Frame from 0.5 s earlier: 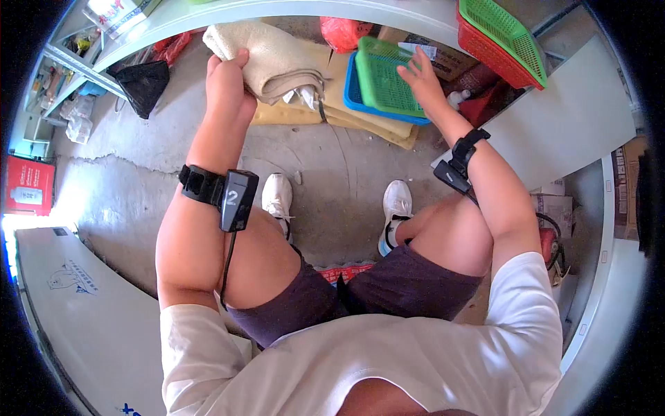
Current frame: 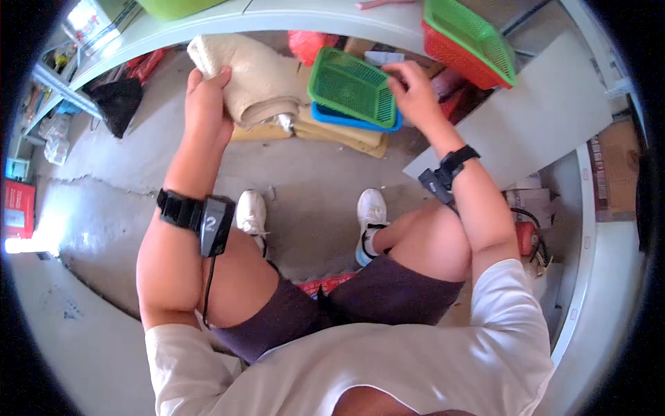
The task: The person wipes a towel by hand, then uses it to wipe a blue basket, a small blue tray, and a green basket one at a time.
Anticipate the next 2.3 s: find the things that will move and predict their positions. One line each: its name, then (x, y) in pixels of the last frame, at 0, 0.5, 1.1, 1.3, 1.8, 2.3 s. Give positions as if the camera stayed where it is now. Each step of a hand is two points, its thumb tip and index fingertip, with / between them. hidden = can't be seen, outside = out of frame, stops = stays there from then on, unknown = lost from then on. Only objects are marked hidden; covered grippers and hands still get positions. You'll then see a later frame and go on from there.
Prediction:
folded cream towel: (249, 77) (262, 75) (259, 78) (261, 77) (264, 76) (244, 71)
light green plastic basket: (470, 37) (470, 37) (467, 22) (467, 18) (483, 6) (329, 27)
left hand: (228, 67)/(221, 59) (244, 64)/(235, 55) (242, 67)/(235, 58) (244, 67)/(237, 57) (247, 65)/(240, 57) (251, 53)/(267, 37)
right hand: (393, 78)/(391, 66) (465, 58)/(473, 45) (470, 55)/(474, 49) (481, 49)/(486, 42) (495, 56)/(500, 44) (374, 147)/(366, 133)

